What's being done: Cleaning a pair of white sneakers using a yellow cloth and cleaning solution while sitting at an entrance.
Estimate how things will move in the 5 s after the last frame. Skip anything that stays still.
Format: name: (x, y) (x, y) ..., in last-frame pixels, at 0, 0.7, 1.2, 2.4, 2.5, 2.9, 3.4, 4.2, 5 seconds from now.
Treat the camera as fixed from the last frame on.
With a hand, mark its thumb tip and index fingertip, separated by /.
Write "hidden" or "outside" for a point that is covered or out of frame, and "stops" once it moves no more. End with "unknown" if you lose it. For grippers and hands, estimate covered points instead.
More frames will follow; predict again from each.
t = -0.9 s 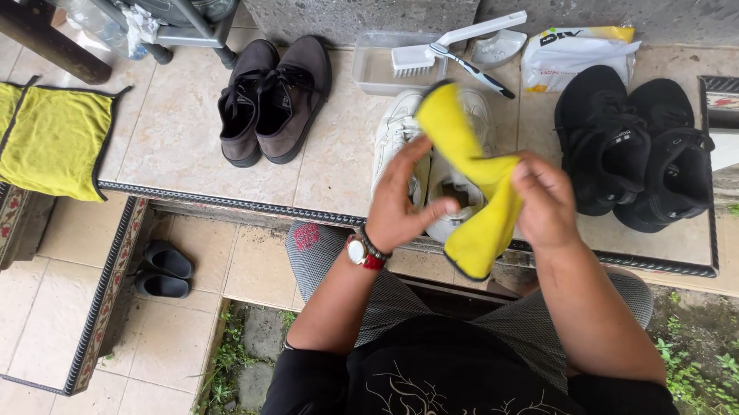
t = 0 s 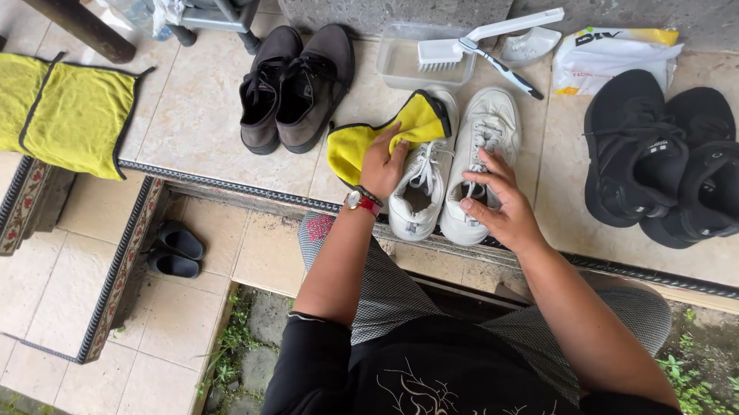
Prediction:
yellow cloth with dark trim: (383, 136) (385, 128) (383, 196) (420, 218) (426, 212) (433, 227) (432, 214) (430, 199) (489, 166)
left hand: (405, 143)/(409, 129) (412, 133)/(413, 117) (439, 239)/(403, 181) (426, 232)/(418, 215) (443, 236)/(439, 207) (438, 189)/(436, 170) (476, 188)/(459, 173) (485, 175)/(481, 159) (507, 233)/(497, 168)
right hand: (461, 203)/(464, 175) (464, 201)/(468, 174) (461, 204)/(467, 171) (460, 219)/(468, 174) (459, 219)/(468, 174) (459, 216)/(468, 174) (462, 212)/(467, 175) (487, 198)/(487, 175) (496, 121)/(515, 90)

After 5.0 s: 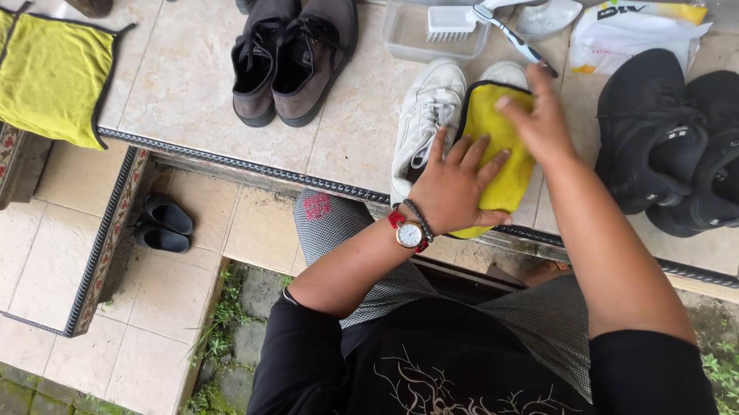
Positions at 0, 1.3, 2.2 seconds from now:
yellow cloth with dark trim: (497, 152) (498, 173) (573, 152)
left hand: (510, 223)/(504, 155) (500, 224)/(500, 169) (488, 197)/(478, 157)
right hand: (505, 104)/(526, 72) (513, 157)/(515, 149) (598, 165)/(605, 134)

